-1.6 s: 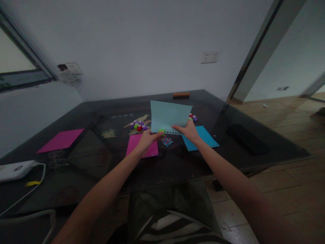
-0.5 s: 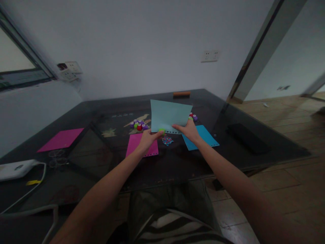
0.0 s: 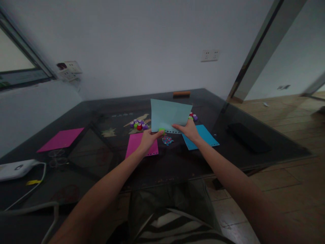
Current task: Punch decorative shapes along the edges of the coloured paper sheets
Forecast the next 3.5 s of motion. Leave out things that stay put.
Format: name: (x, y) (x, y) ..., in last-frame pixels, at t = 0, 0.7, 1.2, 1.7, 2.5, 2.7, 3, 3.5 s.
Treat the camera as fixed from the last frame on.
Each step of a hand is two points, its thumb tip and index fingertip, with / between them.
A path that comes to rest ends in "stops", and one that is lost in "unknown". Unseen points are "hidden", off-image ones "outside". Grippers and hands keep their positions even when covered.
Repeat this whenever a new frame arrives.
green craft punch: (161, 130) (162, 130) (164, 131) (164, 132) (166, 133) (167, 135) (167, 137) (163, 137)
left hand: (164, 132)/(163, 130) (165, 132)/(164, 131) (165, 132)/(165, 132) (166, 132)/(166, 131) (168, 135)/(167, 131) (169, 139)/(169, 133) (167, 142)/(170, 133) (161, 141)/(168, 132)
right hand: (173, 125)/(175, 120) (173, 125)/(175, 119) (174, 126)/(175, 120) (174, 126)/(175, 120) (176, 123)/(178, 116) (177, 122)/(179, 115) stops

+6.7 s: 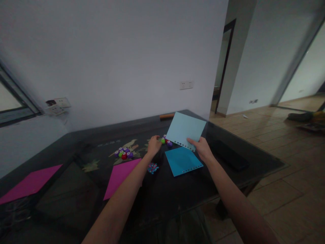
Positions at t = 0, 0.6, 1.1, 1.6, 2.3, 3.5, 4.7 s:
light blue paper sheet: (186, 130) (171, 147) (173, 148) (177, 148) (183, 156) (183, 160) (183, 160)
left hand: (161, 142)/(161, 138) (160, 154)/(160, 155) (161, 156)/(161, 155) (162, 155)/(161, 150) (172, 169)/(173, 161) stops
right hand: (188, 139)/(188, 137) (179, 148)/(178, 148) (183, 143)/(184, 142) (187, 142)/(188, 140) (190, 149)/(191, 148) stops

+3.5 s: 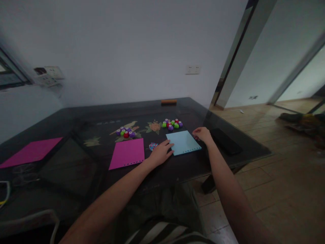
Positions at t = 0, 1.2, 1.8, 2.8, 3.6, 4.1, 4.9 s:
pink paper sheet: (128, 152) (128, 152) (128, 152) (128, 153) (128, 153) (127, 151) (129, 138)
left hand: (173, 151)/(174, 145) (173, 151)/(174, 144) (155, 135)/(160, 133) (127, 150)/(126, 140) (128, 150)/(126, 140) (128, 150)/(125, 140) (125, 142)/(125, 146)
right hand: (193, 134)/(193, 134) (191, 135)/(191, 134) (188, 131)/(188, 131) (136, 148)/(139, 140) (137, 147)/(137, 139) (139, 144)/(138, 141) (141, 130)/(142, 128)

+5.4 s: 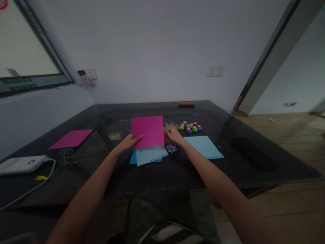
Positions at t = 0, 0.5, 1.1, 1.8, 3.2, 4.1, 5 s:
pink paper sheet: (148, 131) (143, 129) (136, 123) (147, 126) (148, 127) (130, 118) (119, 117)
left hand: (143, 136)/(142, 140) (138, 134)/(137, 141) (134, 130)/(135, 135) (144, 136)/(142, 141) (144, 140)/(141, 141) (135, 131)/(134, 130) (129, 128)/(129, 129)
right hand: (162, 130)/(163, 137) (160, 135)/(161, 140) (158, 139)/(159, 142) (159, 131)/(162, 134) (160, 130)/(162, 134) (162, 126)/(162, 131) (149, 128)/(149, 129)

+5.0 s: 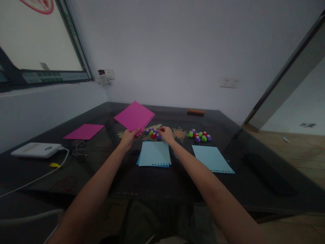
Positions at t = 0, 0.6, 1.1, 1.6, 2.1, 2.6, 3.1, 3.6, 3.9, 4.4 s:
pink paper sheet: (135, 117) (135, 116) (134, 117) (160, 117) (170, 124) (172, 125) (174, 126) (178, 128) stops
purple craft punch: (158, 137) hidden hidden (182, 143) (187, 141) stops
left hand: (141, 129)/(140, 129) (142, 128)/(140, 129) (142, 129)/(140, 128) (165, 133)/(164, 131) (178, 139)/(175, 136) (179, 141)/(175, 135) (180, 142)/(176, 136) (181, 144)/(179, 138) (183, 145)/(181, 139) (180, 143)/(178, 137)
right hand: (158, 131)/(158, 132) (146, 133)/(144, 131) unknown

